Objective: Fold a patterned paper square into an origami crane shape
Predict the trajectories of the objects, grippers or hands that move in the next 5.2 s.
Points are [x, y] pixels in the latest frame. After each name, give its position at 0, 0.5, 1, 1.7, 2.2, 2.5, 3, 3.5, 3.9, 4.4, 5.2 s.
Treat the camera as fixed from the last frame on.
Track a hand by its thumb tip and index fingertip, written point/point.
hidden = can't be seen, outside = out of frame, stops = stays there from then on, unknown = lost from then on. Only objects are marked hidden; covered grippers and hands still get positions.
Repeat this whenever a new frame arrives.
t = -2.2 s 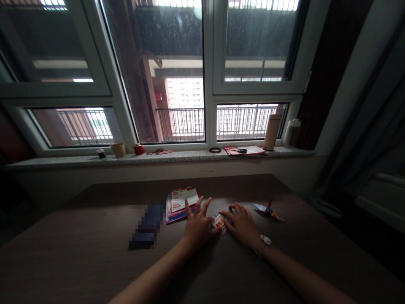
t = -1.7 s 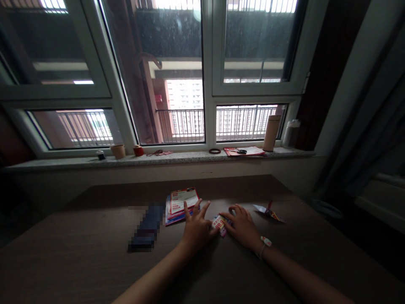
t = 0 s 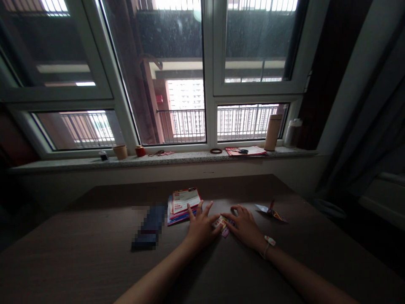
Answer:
right hand: [227, 222]/[222, 214] [226, 223]/[229, 220] [228, 223]/[234, 225] [230, 225]/[224, 212] [229, 224]/[223, 214] [229, 224]/[221, 213] [230, 224]/[226, 218] [230, 225]/[235, 226] [230, 225]/[224, 215] stops

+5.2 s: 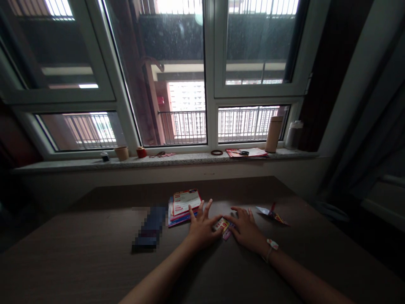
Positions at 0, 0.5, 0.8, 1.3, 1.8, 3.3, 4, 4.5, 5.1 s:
partly folded patterned origami paper: [224, 227] [224, 226] [224, 227] [224, 226] [223, 227] [230, 216] [224, 225] stops
left hand: [223, 229]/[223, 216] [223, 229]/[222, 217] [223, 229]/[222, 216] [223, 229]/[222, 216] [223, 229]/[221, 216] [221, 229]/[219, 224] [221, 230]/[220, 220] stops
right hand: [230, 228]/[224, 217] [230, 227]/[223, 216] [230, 227]/[224, 216] [231, 227]/[230, 224] [231, 227]/[236, 228] [236, 222]/[231, 214] [229, 233]/[225, 218] [233, 227]/[235, 222] [239, 223]/[232, 222]

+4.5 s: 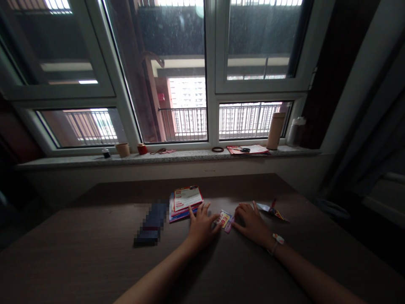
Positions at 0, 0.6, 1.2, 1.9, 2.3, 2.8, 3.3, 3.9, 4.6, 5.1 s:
left hand: [221, 224]/[221, 216] [222, 225]/[221, 216] [226, 231]/[223, 217] [226, 234]/[223, 218] [227, 235]/[224, 218] [227, 234]/[224, 218] [225, 233]/[223, 219] [227, 230]/[222, 217] [228, 231]/[222, 218] unknown
right hand: [233, 223]/[235, 218] [240, 219]/[233, 218] [229, 219]/[228, 218] [228, 216]/[229, 217] stops

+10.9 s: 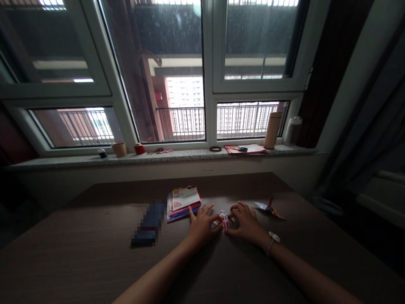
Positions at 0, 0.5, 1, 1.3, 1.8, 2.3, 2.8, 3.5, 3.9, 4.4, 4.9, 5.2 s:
right hand: [226, 232]/[229, 219] [226, 236]/[229, 218] [227, 221]/[230, 220] [226, 231]/[229, 219] [225, 233]/[228, 219] [228, 219]/[229, 218] [227, 220]/[229, 216] [229, 213]/[229, 215] [229, 216]/[226, 214] [226, 222]/[225, 217] [227, 227]/[226, 216] [227, 231]/[225, 215]

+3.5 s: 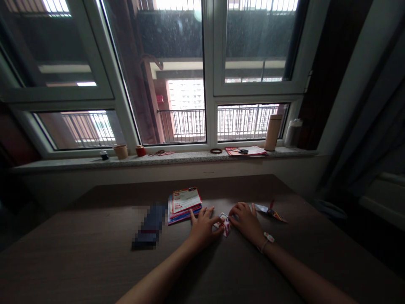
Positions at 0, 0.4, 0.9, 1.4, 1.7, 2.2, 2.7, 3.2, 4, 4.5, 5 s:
right hand: [230, 216]/[230, 217] [230, 218]/[227, 217] [227, 225]/[226, 220] [228, 230]/[227, 219] [228, 234]/[226, 218] [231, 224]/[229, 223] [232, 219]/[229, 214] [230, 222]/[228, 214] [230, 221]/[225, 214] [230, 224]/[223, 222] [228, 228]/[225, 226]

